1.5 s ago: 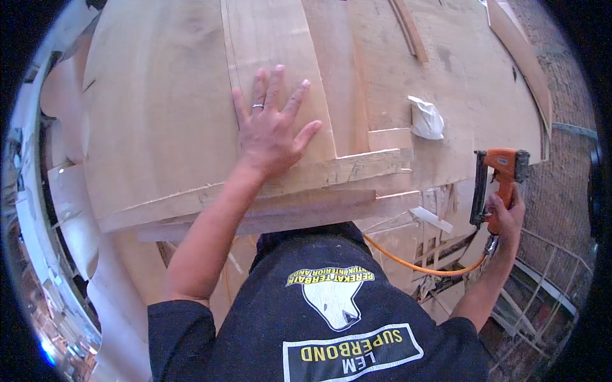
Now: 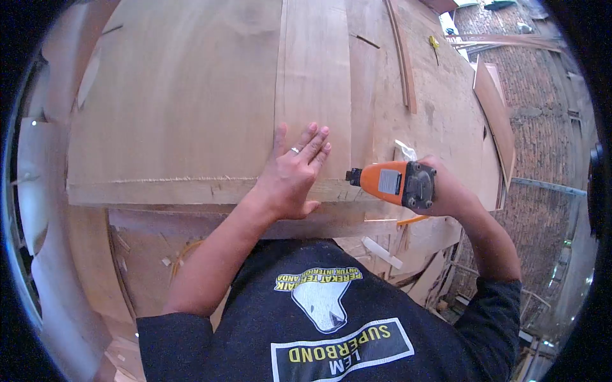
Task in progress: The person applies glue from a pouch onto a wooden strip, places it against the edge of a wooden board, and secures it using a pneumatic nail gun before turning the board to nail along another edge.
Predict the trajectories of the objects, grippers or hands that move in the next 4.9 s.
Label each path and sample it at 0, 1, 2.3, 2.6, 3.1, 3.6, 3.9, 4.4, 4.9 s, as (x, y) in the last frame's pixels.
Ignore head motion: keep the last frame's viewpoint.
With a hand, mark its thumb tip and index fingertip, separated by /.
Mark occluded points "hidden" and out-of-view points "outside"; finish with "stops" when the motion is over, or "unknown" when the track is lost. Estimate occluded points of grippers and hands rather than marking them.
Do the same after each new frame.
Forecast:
orange pneumatic nail gun: (397, 183) (394, 178) (330, 175) (330, 175) (301, 172) (260, 171) (265, 170) (327, 177) (189, 183)
left hand: (312, 202)/(325, 146) (306, 207)/(325, 147) (211, 205)/(210, 165) stops
right hand: (409, 205)/(406, 185) (388, 203)/(386, 176) (338, 197)/(339, 180) (338, 198)/(337, 180) (299, 202)/(301, 176) (259, 201)/(257, 175) (270, 195)/(264, 174) (313, 208)/(318, 171) (188, 212)/(191, 185)

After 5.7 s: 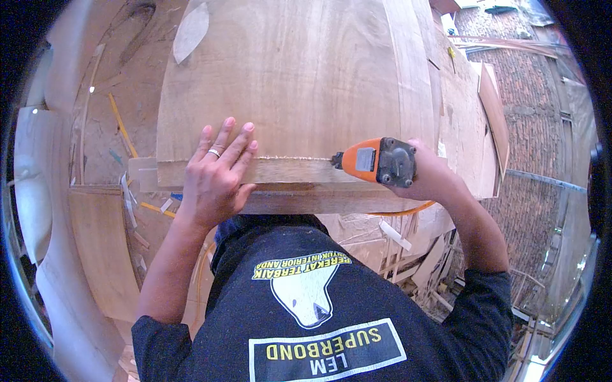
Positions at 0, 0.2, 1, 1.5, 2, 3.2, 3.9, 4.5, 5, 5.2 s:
orange pneumatic nail gun: (378, 161) (389, 156) (320, 150) (311, 152) (225, 151) (221, 145) (218, 143) (274, 109) (266, 142) (265, 143)
left hand: (246, 187)/(254, 145) (243, 191)/(251, 141) (172, 189)/(168, 147) (177, 190)/(168, 148) (175, 191)/(166, 149) (167, 155)/(169, 165) stops
right hand: (391, 184)/(388, 168) (384, 179)/(383, 153) (331, 176)/(328, 156) (308, 180)/(308, 156) (227, 191)/(227, 160) (235, 175)/(226, 155) (235, 173)/(224, 153) (268, 147)/(274, 114) (264, 176)/(263, 149) (262, 176)/(262, 149)

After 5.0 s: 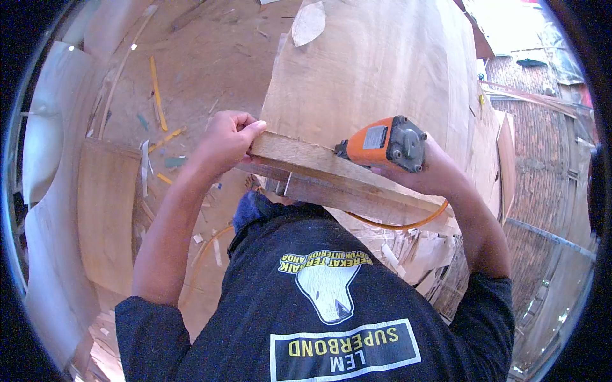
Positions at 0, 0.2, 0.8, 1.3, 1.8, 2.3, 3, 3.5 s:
orange pneumatic nail gun: (385, 144) (385, 144) (434, 168) (481, 248) (459, 220) (458, 207) (461, 215) (461, 215)
left hand: (263, 124)/(261, 137) (264, 123)/(261, 136) (260, 121)/(254, 114) (283, 101)/(263, 77) (416, 197)/(420, 185) (399, 219)/(402, 209) (394, 208)/(392, 183) (379, 201)/(378, 172)
right hand: (378, 170)/(377, 148) (376, 170)/(375, 148) (423, 195)/(424, 167) (476, 255)/(480, 250) (455, 220)/(459, 220) (455, 209)/(463, 209) (466, 207)/(474, 197) (449, 202)/(458, 191)

